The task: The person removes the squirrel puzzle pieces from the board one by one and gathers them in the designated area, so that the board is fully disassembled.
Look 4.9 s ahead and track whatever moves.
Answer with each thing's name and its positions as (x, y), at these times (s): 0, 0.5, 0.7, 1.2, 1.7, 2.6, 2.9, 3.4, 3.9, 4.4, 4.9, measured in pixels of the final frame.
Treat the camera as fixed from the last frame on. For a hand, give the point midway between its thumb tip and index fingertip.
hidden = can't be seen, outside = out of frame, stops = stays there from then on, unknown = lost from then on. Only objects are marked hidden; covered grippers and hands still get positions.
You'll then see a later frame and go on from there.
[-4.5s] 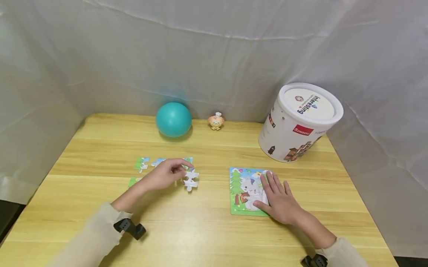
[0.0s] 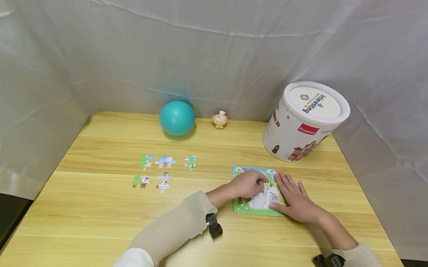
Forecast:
puzzle piece with tail top and grass: (270, 190) (271, 189) (271, 189) (271, 186) (262, 178) (210, 177) (196, 178) (188, 181) stops
left hand: (267, 184) (268, 185) (268, 185) (267, 180) (258, 172) (208, 171) (194, 173) (185, 176) (186, 175) (213, 179) (238, 186)
right hand: (274, 188) (274, 188) (274, 188) (274, 189) (273, 188) (273, 188) (273, 188) (274, 188) (273, 189) (263, 186) (257, 189)

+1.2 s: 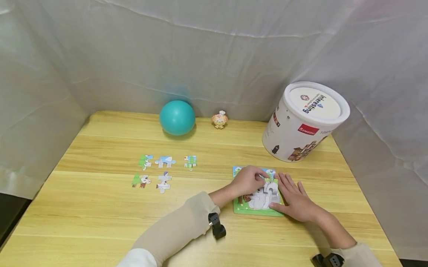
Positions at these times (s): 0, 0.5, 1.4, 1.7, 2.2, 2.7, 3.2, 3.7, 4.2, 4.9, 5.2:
puzzle piece with tail top and grass: (271, 186) (262, 178) (210, 177) (196, 178) (187, 181) stops
left hand: (267, 180) (258, 172) (208, 171) (194, 173) (185, 176) (186, 175) (213, 179) (238, 186) (245, 194) stops
right hand: (274, 189) (273, 188) (273, 188) (273, 189) (273, 188) (273, 189) (263, 186) (256, 189) unknown

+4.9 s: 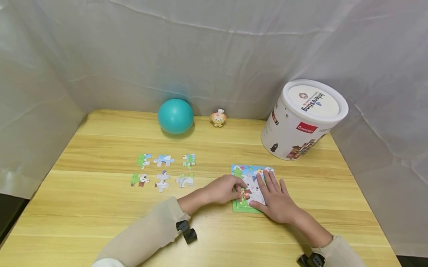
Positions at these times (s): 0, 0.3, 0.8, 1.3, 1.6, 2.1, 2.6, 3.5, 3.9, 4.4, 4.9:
corner puzzle piece with tree trunk and acorn: (243, 198) (243, 198) (242, 195) (219, 188) (194, 185) (156, 189) (131, 201) (129, 206) stops
left hand: (245, 191) (245, 190) (245, 185) (223, 177) (198, 175) (159, 179) (135, 190) (134, 193) (148, 186) (187, 183) (225, 186)

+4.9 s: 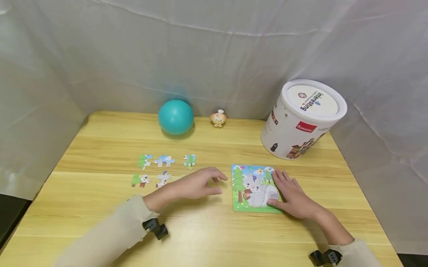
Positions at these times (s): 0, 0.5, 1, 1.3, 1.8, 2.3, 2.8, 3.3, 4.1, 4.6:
puzzle piece with grey squirrel body: (257, 201) (257, 201) (257, 201) (257, 201) (258, 201) (258, 201) (258, 201) (258, 201) (239, 194) (207, 190)
left hand: (226, 185) (248, 188) (255, 193) (256, 196) (256, 195) (257, 196) (257, 194) (258, 194) (238, 187) (205, 183)

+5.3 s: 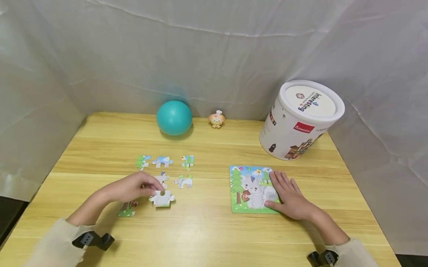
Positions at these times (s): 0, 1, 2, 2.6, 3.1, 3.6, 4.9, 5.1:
left hand: (162, 193) (157, 200) (166, 187) (206, 182) (247, 188) (260, 192) (268, 191) (268, 192)

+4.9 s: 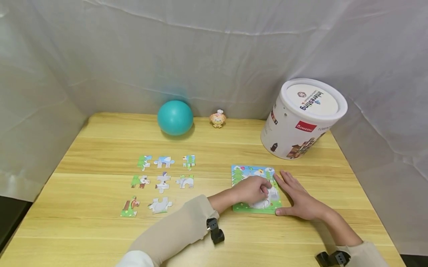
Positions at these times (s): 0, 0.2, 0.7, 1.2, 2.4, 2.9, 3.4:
corner puzzle piece with tail base and grass: (272, 201) (272, 201) (272, 201) (270, 197) (202, 194) (184, 200) (185, 205)
left hand: (270, 191) (270, 192) (271, 192) (270, 187) (204, 182) (186, 189) (189, 195)

